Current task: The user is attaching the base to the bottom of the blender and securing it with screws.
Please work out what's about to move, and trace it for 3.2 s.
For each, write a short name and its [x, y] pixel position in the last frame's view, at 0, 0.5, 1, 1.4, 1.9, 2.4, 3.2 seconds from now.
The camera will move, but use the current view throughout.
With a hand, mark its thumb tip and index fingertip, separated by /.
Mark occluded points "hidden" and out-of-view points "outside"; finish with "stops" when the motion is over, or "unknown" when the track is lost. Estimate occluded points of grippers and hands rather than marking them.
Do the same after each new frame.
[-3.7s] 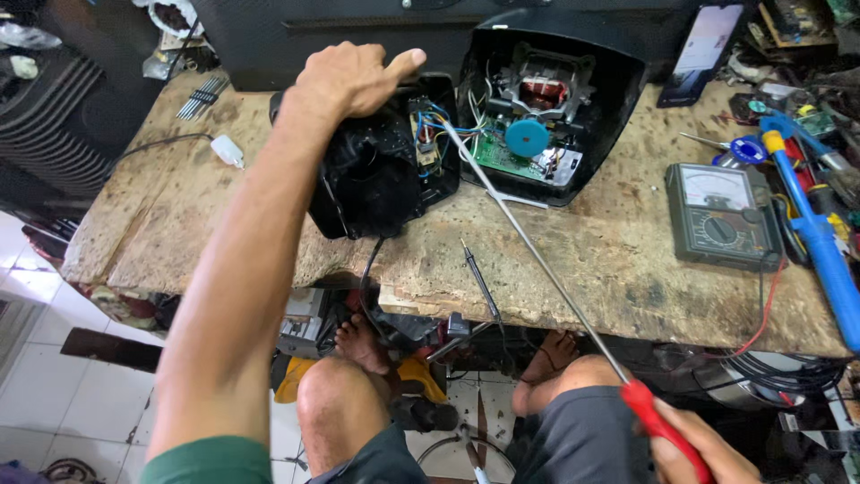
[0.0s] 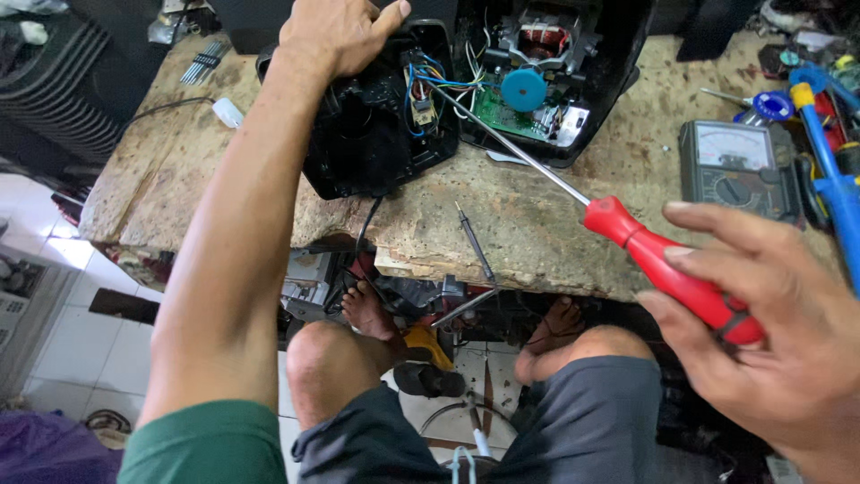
long red-handled screwdriver: [591, 206] [594, 211] [572, 220] [553, 230] [561, 217] [571, 209] [562, 218]
right hand: [647, 297]/[680, 251] [635, 300]/[667, 259] [616, 331]/[655, 252] [589, 315]/[585, 251] [584, 319]/[552, 252] [611, 288]/[605, 220] [505, 325]/[594, 244]

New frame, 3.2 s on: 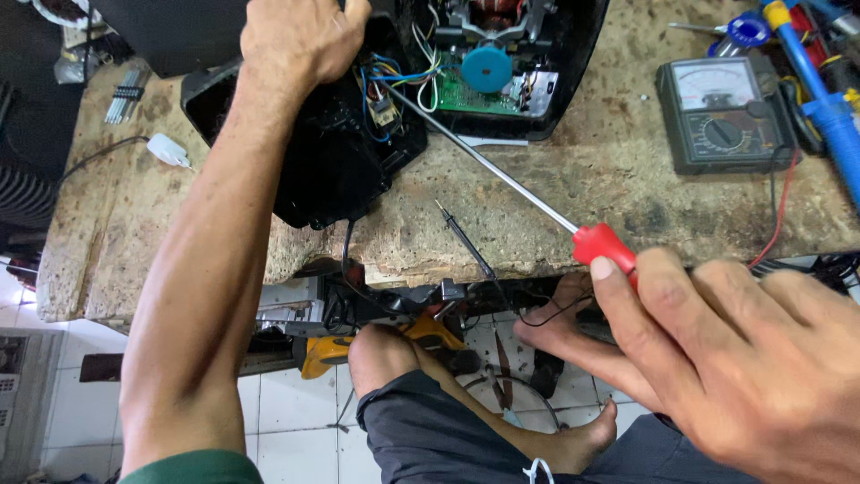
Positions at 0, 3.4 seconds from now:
long red-handled screwdriver: [564, 223] [542, 279]
right hand: [522, 351]/[609, 252] [550, 350]/[577, 311]

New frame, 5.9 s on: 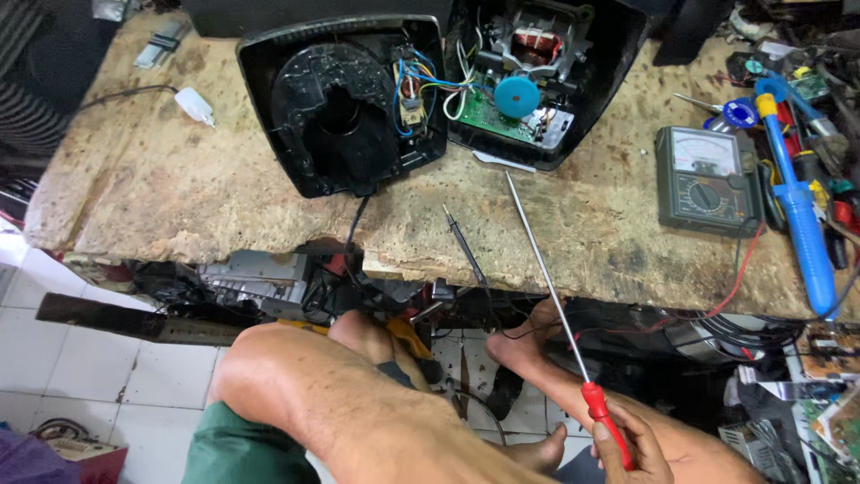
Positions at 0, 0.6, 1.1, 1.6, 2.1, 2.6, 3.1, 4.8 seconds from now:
long red-handled screwdriver: [564, 324] [569, 315] [563, 327] [606, 294] [605, 288] [611, 282] [620, 291] [616, 292]
black blender body with motor: [537, 70] [537, 70] [537, 70] [549, 63] [556, 64] [562, 62] [568, 61] [546, 59]
left hand: [571, 274]/[594, 287] [614, 385]/[622, 389] unknown
right hand: [601, 424]/[608, 401] [615, 379]/[610, 359] [594, 435]/[601, 402] [626, 431]/[634, 390] [625, 414]/[636, 377] [630, 410]/[644, 380] [634, 433]/[653, 384] [665, 447]/[682, 384]

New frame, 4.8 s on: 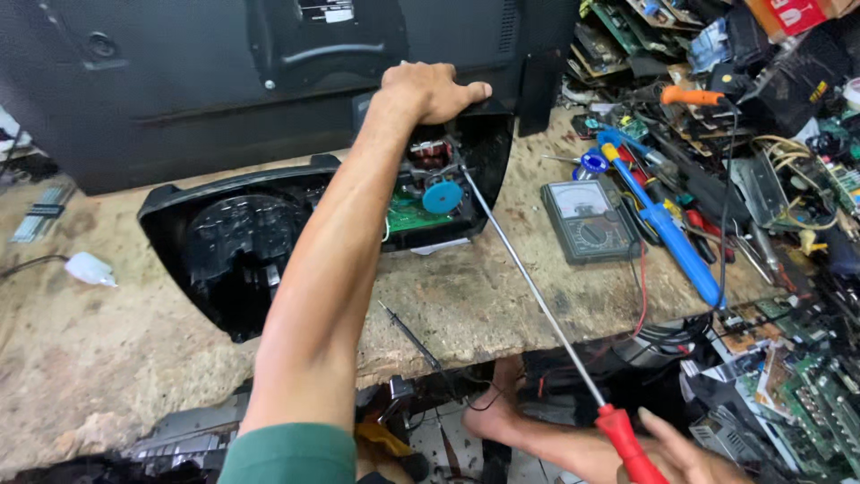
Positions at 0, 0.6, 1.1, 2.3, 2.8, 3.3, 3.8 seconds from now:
long red-handled screwdriver: [563, 340] [558, 355] [563, 348] [514, 386] [511, 376] stops
left hand: [493, 85]/[449, 78] [495, 89]/[449, 84] [493, 90]/[434, 80] [462, 87]/[427, 72] stops
right hand: [658, 483]/[648, 411] outside/[622, 434] [624, 480]/[628, 426] outside/[507, 458] [584, 473]/[510, 455] outside/[527, 455] outside/[521, 454]

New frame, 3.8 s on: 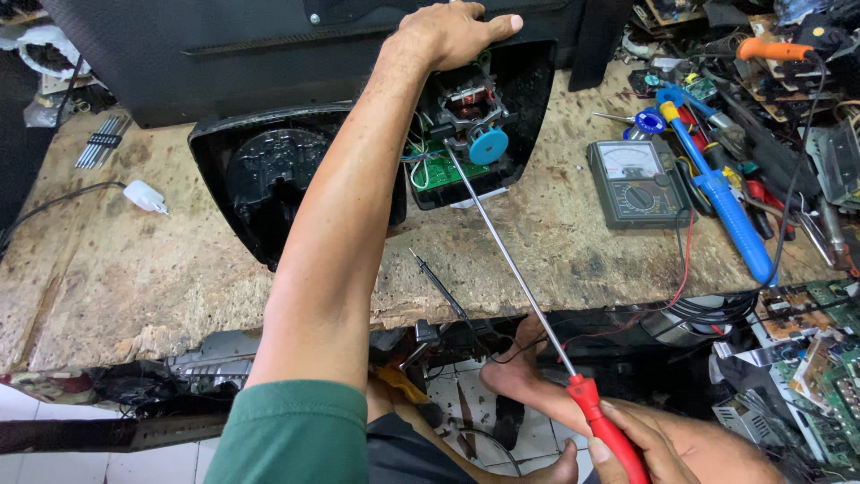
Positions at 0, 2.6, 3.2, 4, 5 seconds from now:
long red-handled screwdriver: [542, 319] [534, 340] [537, 331] [530, 348] [599, 320]
left hand: [519, 18]/[480, 8] [533, 26]/[501, 4] [529, 24]/[472, 14] [535, 31]/[481, 22] [526, 35]/[473, 31]
right hand: [600, 426]/[541, 393] [567, 475]/[568, 426] [589, 465]/[593, 445] [586, 481]/[579, 431] [635, 440]/[655, 405]

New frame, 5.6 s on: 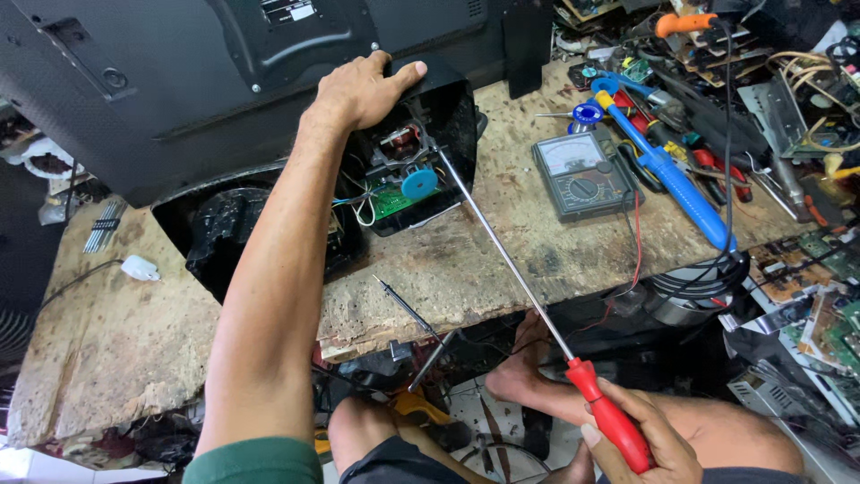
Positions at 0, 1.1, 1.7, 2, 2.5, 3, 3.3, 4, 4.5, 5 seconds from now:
long red-handled screwdriver: [543, 312] [539, 315] [548, 312] [544, 301] [558, 305] [562, 302] [559, 304] [567, 307] [556, 311] [574, 316]
left hand: [422, 64]/[386, 72] [421, 65]/[385, 71] [428, 65]/[385, 69] [426, 65]/[401, 61] [431, 67]/[393, 54] [428, 67]/[390, 76] [431, 70]/[390, 79] [433, 69]/[393, 72] [432, 70]/[391, 80] unknown
right hand: [586, 420]/[604, 384] [594, 429]/[594, 387] [611, 412]/[601, 376] [605, 413]/[600, 371] [613, 416]/[640, 365] [630, 400]/[620, 358] [624, 393]/[611, 367] [634, 416]/[640, 381] [622, 422]/[611, 383] [643, 442]/[648, 386]

